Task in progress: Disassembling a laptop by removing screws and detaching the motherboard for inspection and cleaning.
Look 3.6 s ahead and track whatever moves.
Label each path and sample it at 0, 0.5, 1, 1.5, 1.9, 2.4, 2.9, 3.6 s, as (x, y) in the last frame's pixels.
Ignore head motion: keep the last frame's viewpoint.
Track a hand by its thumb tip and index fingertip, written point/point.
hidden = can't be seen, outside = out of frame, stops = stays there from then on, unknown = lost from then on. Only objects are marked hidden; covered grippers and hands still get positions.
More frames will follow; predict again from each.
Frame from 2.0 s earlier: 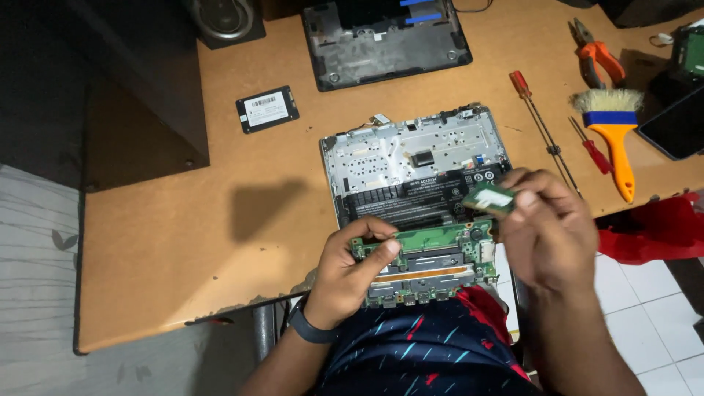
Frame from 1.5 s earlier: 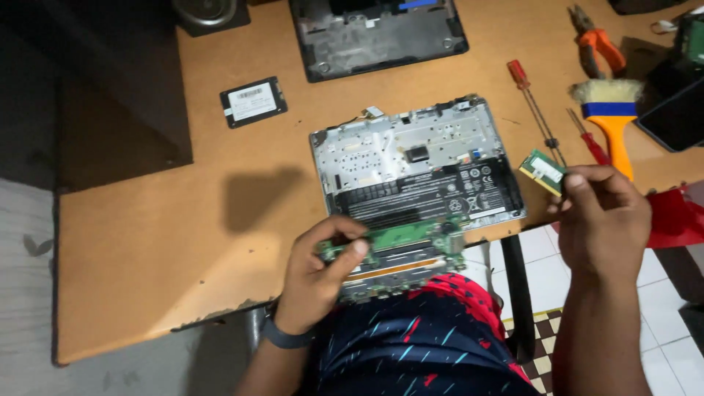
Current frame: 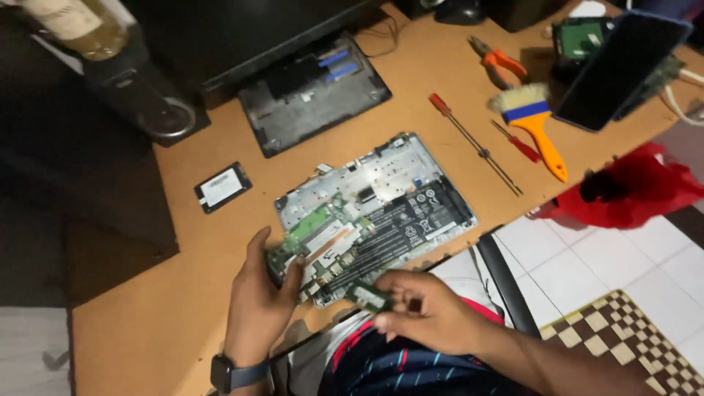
small green RAM stick: (370, 297) (411, 240) (364, 241) (364, 237) (354, 221) (351, 209) (320, 228) (300, 223)
green laptop motherboard: (321, 246) (261, 263) stops
orange and blue paintbrush: (531, 122) (531, 122) (531, 122) (531, 118) (572, 57) (436, 185) (398, 265) (387, 273)
left hand: (298, 261)/(268, 227) (322, 260)/(325, 224) (352, 243)/(346, 225) (356, 246)/(347, 220) (350, 234)/(337, 207) (347, 215)/(336, 195) (313, 236)/(298, 216) (293, 230)/(282, 210)
right hand: (376, 323)/(370, 309) (411, 262)/(419, 278) (490, 203)/(493, 177) (542, 152)/(570, 127) (626, 101)/(636, 83) (579, 232)/(591, 205) (411, 290)/(415, 281) (417, 289)/(412, 285)

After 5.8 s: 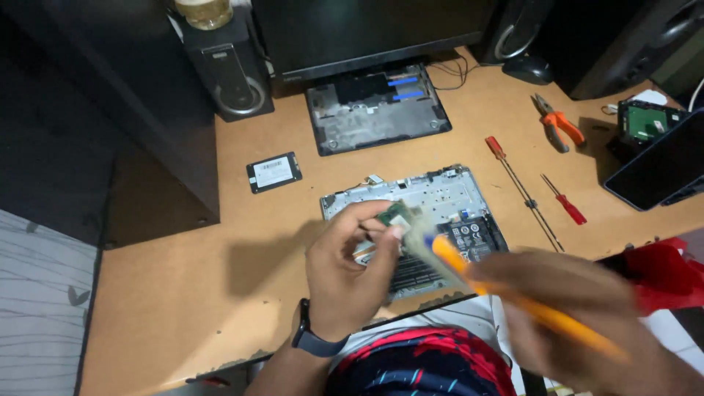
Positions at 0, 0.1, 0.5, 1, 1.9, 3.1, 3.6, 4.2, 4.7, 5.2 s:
small green RAM stick: (399, 220) (386, 219) (390, 220) (381, 214) (388, 237) (393, 215) (377, 214) (382, 214) (380, 215) (391, 222)
orange and blue paintbrush: (453, 261) (483, 273) (471, 253) (473, 231) (566, 226) (456, 275) (434, 266) (456, 249) (507, 258) (488, 263)
left hand: (396, 227)/(390, 207) (383, 223)/(377, 202) (384, 223)/(378, 201) (376, 220)/(371, 200) (393, 241)/(390, 233) (393, 233)/(379, 207) (379, 230)/(364, 209) (383, 231)/(369, 210) (380, 232)/(365, 210) (388, 232)/(376, 210)
right hand: (545, 305)/(495, 274) (491, 287)/(482, 272) (484, 276)/(479, 259) (551, 313)/(510, 269) (641, 212)/(609, 208) (462, 295)/(450, 292) (445, 310)/(432, 296) (474, 298)/(466, 287) (530, 316)/(543, 315) (500, 317)/(492, 305)

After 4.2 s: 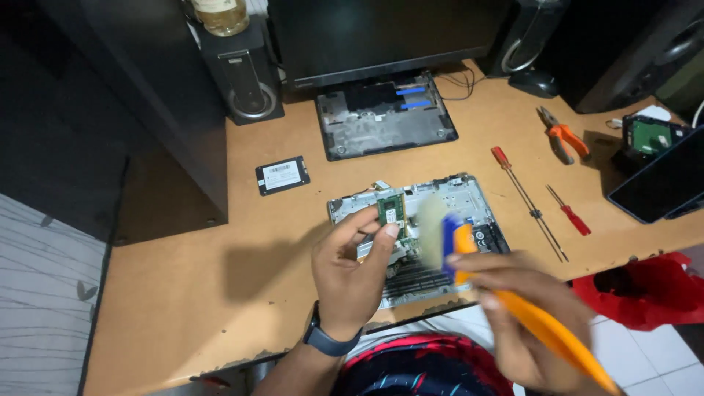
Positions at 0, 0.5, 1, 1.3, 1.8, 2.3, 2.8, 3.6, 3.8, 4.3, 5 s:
small green RAM stick: (392, 215) (390, 216) (400, 223) (380, 204) (377, 197) (390, 213) (400, 226) (416, 277) (385, 268) (323, 258) (338, 231)
orange and blue paintbrush: (466, 249) (512, 259) (501, 265) (442, 264) (418, 261) (433, 257) (517, 202) (589, 206) (620, 181) (615, 205) (588, 199)
left hand: (393, 231)/(379, 211) (389, 232)/(374, 210) (397, 232)/(385, 211) (380, 224)/(366, 201) (379, 214)/(372, 198) (390, 225)/(383, 212) (395, 233)/(389, 219) (410, 284)/(411, 264) (376, 275)/(377, 259) (304, 267)/(322, 243) (326, 251)/(336, 215)
right hand: (483, 298)/(476, 287) (538, 316)/(552, 315) (509, 315)/(501, 303) (472, 314)/(457, 305) (436, 306)/(425, 295) (465, 304)/(465, 302) (507, 236)/(507, 219) (575, 243)/(566, 246) (614, 268)/(590, 219) (615, 234)/(608, 206) (598, 237)/(593, 213)

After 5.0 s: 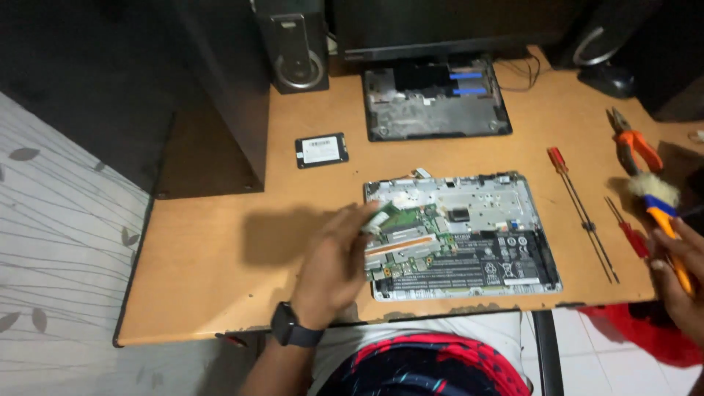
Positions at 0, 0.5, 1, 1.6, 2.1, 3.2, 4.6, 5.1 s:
small green RAM stick: (380, 218) (378, 226) (423, 291) (477, 269) (451, 246) (508, 259) (499, 256) (508, 269)
green laptop motherboard: (404, 242) (404, 242) (404, 242) (404, 242) (407, 240) (464, 239) (460, 278) (462, 292)
left hand: (364, 236)/(379, 201) (366, 243)/(377, 200) (407, 294)/(427, 254) (379, 260)/(377, 237) (362, 256)/(348, 221) (398, 241)/(396, 217) (439, 291)/(424, 309) (445, 307)/(445, 308)
right hand: (662, 262)/(661, 235) (645, 268)/(653, 240) (636, 281)/(619, 270) (492, 282)/(486, 270) (465, 251)/(461, 248) (522, 273)/(522, 260) (526, 258)/(510, 239) (548, 274)/(525, 254)

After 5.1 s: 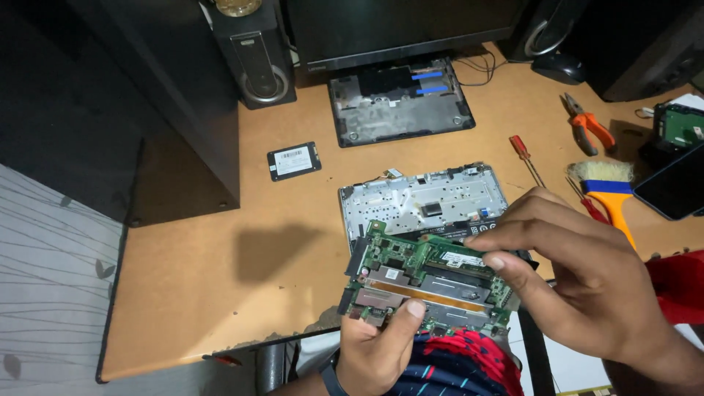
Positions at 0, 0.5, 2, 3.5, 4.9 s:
small green RAM stick: (459, 257) (461, 259) (452, 256) (491, 248) (557, 226)
green laptop motherboard: (427, 284) (426, 284) (421, 283) (473, 271) (525, 243)
left hand: (415, 300)/(416, 301) (418, 300)/(406, 336) (423, 304)/(391, 344) (404, 286)/(418, 274) (410, 274)/(413, 217)
right hand: (492, 258)/(472, 242) (489, 256)/(470, 245) (484, 272)/(468, 239) (525, 287)/(507, 272) (563, 275)/(551, 261)

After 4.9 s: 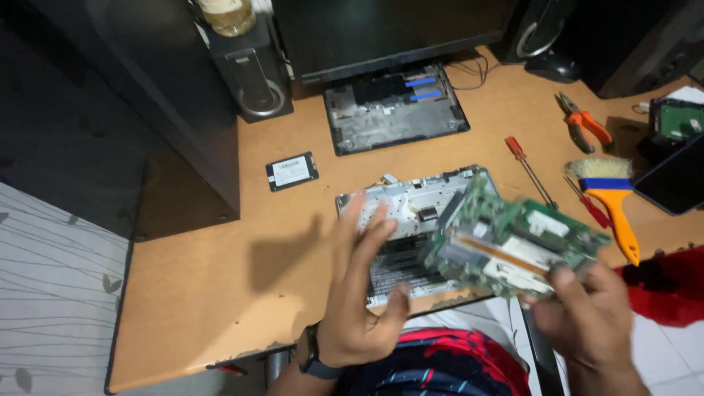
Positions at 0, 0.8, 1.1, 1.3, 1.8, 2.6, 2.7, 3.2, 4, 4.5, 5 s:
small green RAM stick: (544, 225) (504, 272) hidden hidden hidden hidden hidden hidden hidden hidden hidden
green laptop motherboard: (513, 244) (465, 263) (434, 265) (441, 264) (403, 233) (417, 251) (421, 254) (410, 242) (424, 240) (416, 231) (412, 240)
orange and blue paintbrush: (609, 198) (609, 198) (609, 198) (609, 198) (609, 198) (593, 204) (602, 199) outside (459, 288) (458, 290) (497, 231)
left hand: (394, 279)/(394, 223) (394, 275)/(375, 271) (369, 261)/(376, 272) (391, 269)/(392, 252) (351, 255)/(361, 234) (364, 274)/(383, 258) (366, 275)/(387, 252) (356, 263)/(380, 237) (354, 253)/(389, 244) (350, 250)/(388, 238) (348, 246)/(391, 215)
right hand: (552, 274)/(541, 261) (515, 308)/(510, 303) (497, 288)/(481, 279) (530, 263)/(518, 265) (614, 235)/(632, 217) (599, 252)/(626, 227) (618, 246)/(635, 226) outside (556, 298)/(527, 278) (588, 291)/(578, 286) (616, 252)/(621, 226)

